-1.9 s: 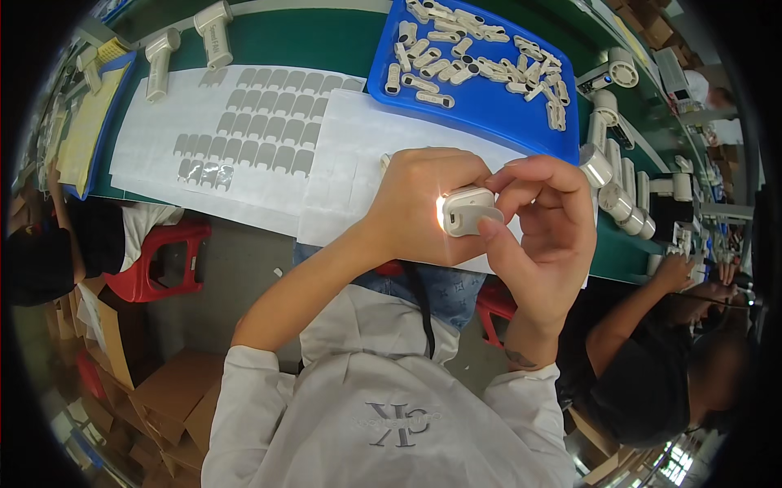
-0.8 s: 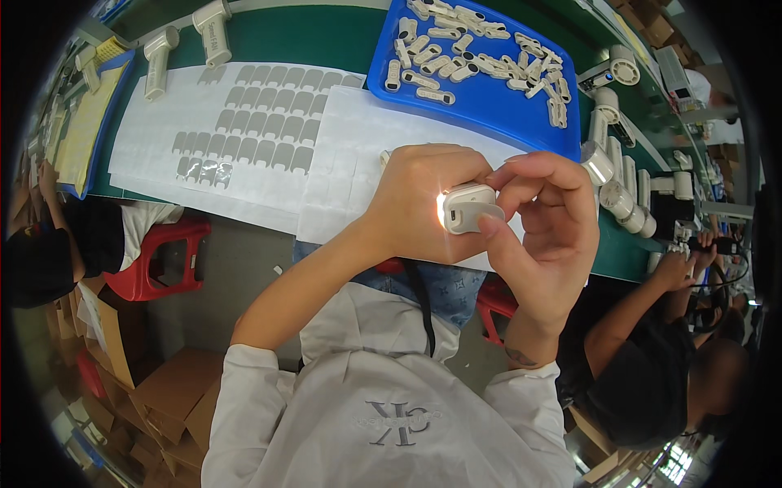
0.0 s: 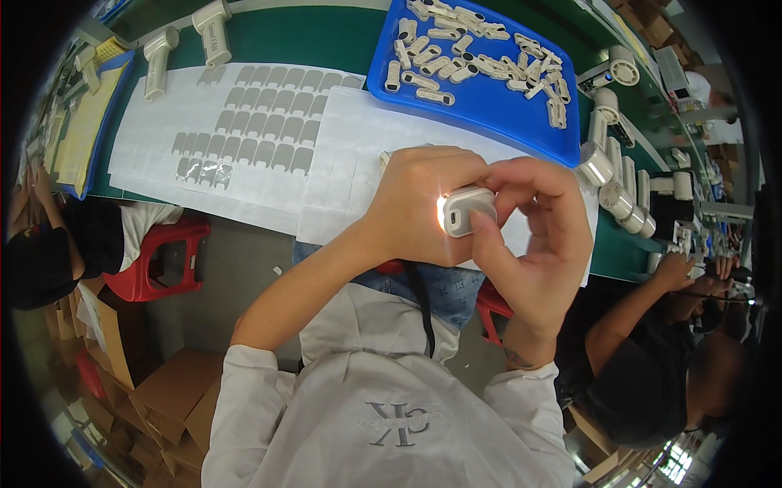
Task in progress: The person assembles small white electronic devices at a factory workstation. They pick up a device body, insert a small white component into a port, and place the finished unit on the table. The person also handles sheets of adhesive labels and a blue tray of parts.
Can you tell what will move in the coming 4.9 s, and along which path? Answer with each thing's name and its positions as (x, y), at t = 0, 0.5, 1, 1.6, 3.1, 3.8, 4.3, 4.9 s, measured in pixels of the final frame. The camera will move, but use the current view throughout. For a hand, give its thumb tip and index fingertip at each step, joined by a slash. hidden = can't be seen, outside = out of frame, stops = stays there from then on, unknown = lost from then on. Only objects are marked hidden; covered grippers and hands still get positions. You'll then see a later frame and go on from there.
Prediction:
white handheld fan: (462, 205) (377, 96) (258, 11) stops
white handheld fan: (596, 149) (596, 149) (596, 149) (596, 198) (450, 175) (457, 170) (463, 192) (455, 173)
gray adhesive label: (478, 213) (369, 116) hidden hidden hidden hidden hidden hidden
small white plastic component: hidden hidden hidden hidden (493, 118) (499, 152) (486, 205) (457, 171)
left hand: (489, 222)/(482, 195) (372, 131)/(396, 103) (283, 48)/(279, 20) (368, 110)/(367, 86) (430, 188)/(442, 153) (468, 176)/(470, 122) (469, 217)/(500, 176) (440, 186)/(446, 161)
right hand: (472, 216)/(494, 165) (552, 230)/(556, 208) (590, 196)/(613, 169) (578, 211)/(602, 168) (514, 122)/(514, 110) (521, 158)/(514, 139) (504, 215)/(497, 189) (471, 185)/(470, 170)

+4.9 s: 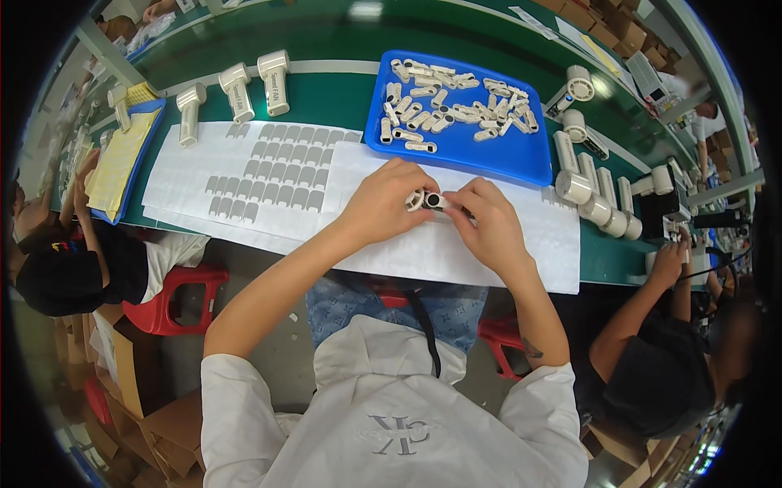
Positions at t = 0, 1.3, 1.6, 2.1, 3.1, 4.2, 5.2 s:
white handheld fan: (437, 203) (430, 200) (437, 213) (423, 224) (422, 226) (416, 227) (426, 229)
left hand: (428, 215)/(430, 194) (423, 225)/(424, 189) (421, 236)/(426, 198) (409, 247)/(416, 207) (408, 251)/(416, 205) (403, 252)/(410, 205) (411, 255)/(421, 207)
right hand: (453, 212)/(450, 199) (463, 202)/(463, 183) (555, 204)/(553, 193) (547, 198)/(547, 190) (555, 210)/(559, 196) (540, 200)/(544, 202) (552, 201)/(556, 199)

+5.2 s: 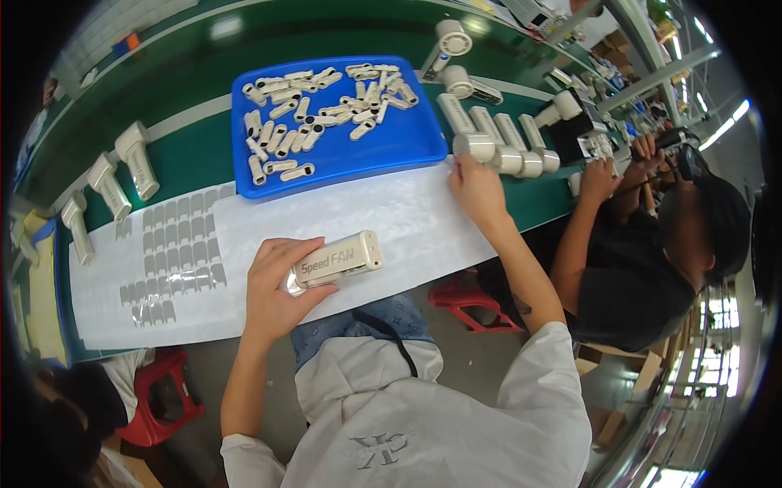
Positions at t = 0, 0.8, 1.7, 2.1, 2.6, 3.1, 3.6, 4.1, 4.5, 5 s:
white handheld fan: (334, 261) (329, 268) (380, 296) (369, 283) (349, 255) (371, 258) stops
gray adhesive label: hidden (392, 226) (431, 300) (434, 290) (461, 245) (393, 269) stops
left hand: (331, 291)/(319, 242) (372, 258)/(342, 241) (418, 307)/(403, 287) (414, 307)/(393, 281) (382, 263)/(380, 241) (399, 270)/(388, 249) (399, 273)/(389, 249) (405, 273)/(395, 247) stops
right hand: (456, 169)/(460, 165) (413, 233)/(406, 225) (433, 293)/(425, 295) (437, 278)/(432, 272) (453, 256)/(460, 239) (399, 276)/(414, 267) stops

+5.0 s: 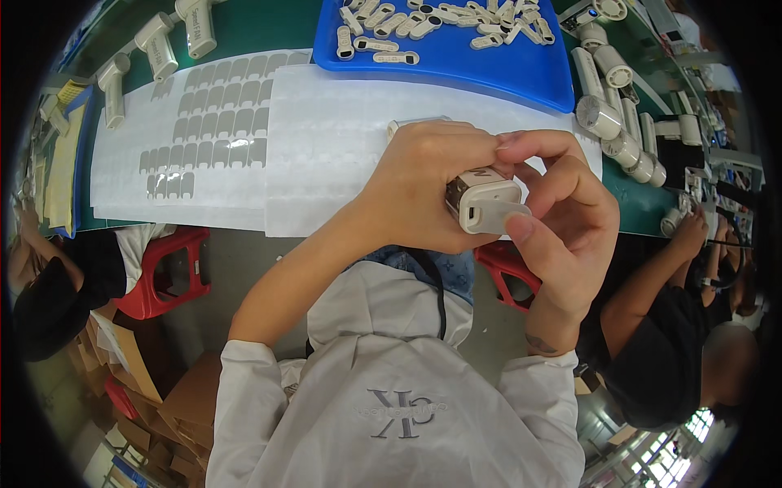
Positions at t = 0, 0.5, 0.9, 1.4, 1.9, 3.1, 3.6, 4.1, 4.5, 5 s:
white handheld fan: (472, 190) (472, 190) (472, 191) (472, 191) (467, 188) outside (253, 6) stops
gray adhesive label: (500, 217) (498, 213) (495, 211) (494, 208) (487, 206) outside hidden hidden hidden hidden
mostly empty white backing sheet: (425, 157) (425, 157) (425, 157) (425, 157) (425, 157) (425, 157) (425, 157) (438, 136) (418, 137) (443, 131)
sheets of gray adhesive labels: (189, 140) (189, 140) (189, 140) (189, 140) (189, 140) (189, 140) (189, 140) (213, 139) (211, 140) (221, 138)
left hand: (494, 224)/(503, 185) (498, 223)/(503, 184) (501, 225)/(501, 184) (501, 211)/(496, 183) (481, 214)/(490, 190) outside (226, 78)/(216, 47) (155, 151)/(136, 142) (154, 171)/(127, 160) (129, 165)/(106, 174)
right hand: (501, 227)/(528, 221) (502, 223)/(528, 219) (502, 219)/(528, 218) (498, 212)/(526, 214) (504, 203)/(517, 170) (516, 208)/(509, 185) (464, 226)/(442, 188) (500, 206)/(473, 173) (491, 213)/(463, 180) (525, 220)/(507, 183)

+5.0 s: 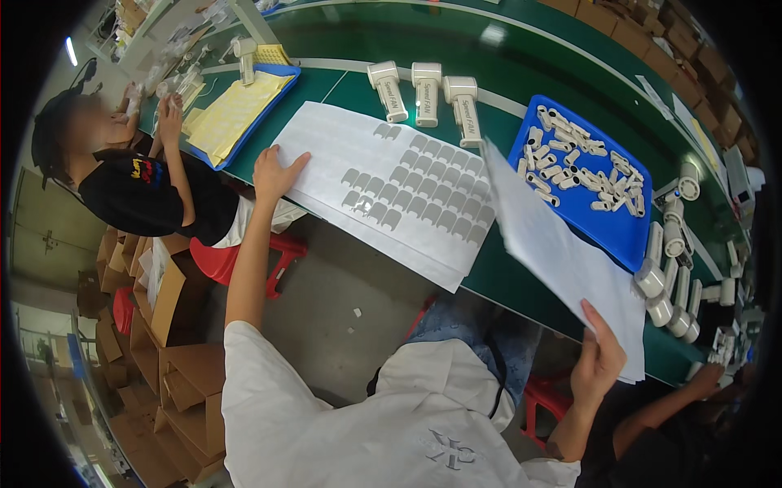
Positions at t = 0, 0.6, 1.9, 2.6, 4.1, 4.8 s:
mostly empty white backing sheet: (568, 262) (680, 215) (729, 358) (481, 220) (493, 269) (499, 277)
sheets of gray adhesive labels: (385, 189) (385, 188) hidden (542, 239) (510, 239) (507, 245)
left hand: (305, 157)/(275, 147) (289, 160)/(262, 164) unknown
right hand: (592, 335)/(590, 306) (660, 333)/(659, 319) unknown

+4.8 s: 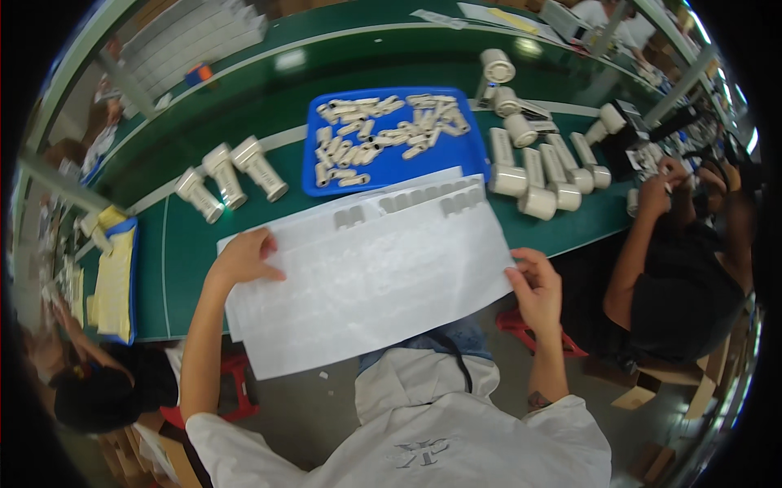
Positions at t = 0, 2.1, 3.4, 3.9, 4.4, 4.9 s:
mostly empty white backing sheet: (370, 283) (366, 274) (362, 267) (350, 265) (359, 264) (358, 265)
sheets of gray adhesive labels: (364, 250) (363, 256) (355, 253) (344, 252) (355, 249) (353, 251)
blue tray of white parts: (393, 139) (393, 139) (393, 139) (388, 133) (386, 132) (375, 143)
left hand: (280, 281)/(266, 257) (279, 250)/(260, 243) (291, 242)/(270, 231) (293, 241)/(270, 233) (316, 233)/(292, 223) (307, 233)/(284, 223)
right hand: (510, 270)/(515, 252) (487, 272)/(490, 242) (481, 248)/(486, 225) (428, 180)/(418, 169) (438, 170)/(428, 159) (431, 180)/(418, 170)

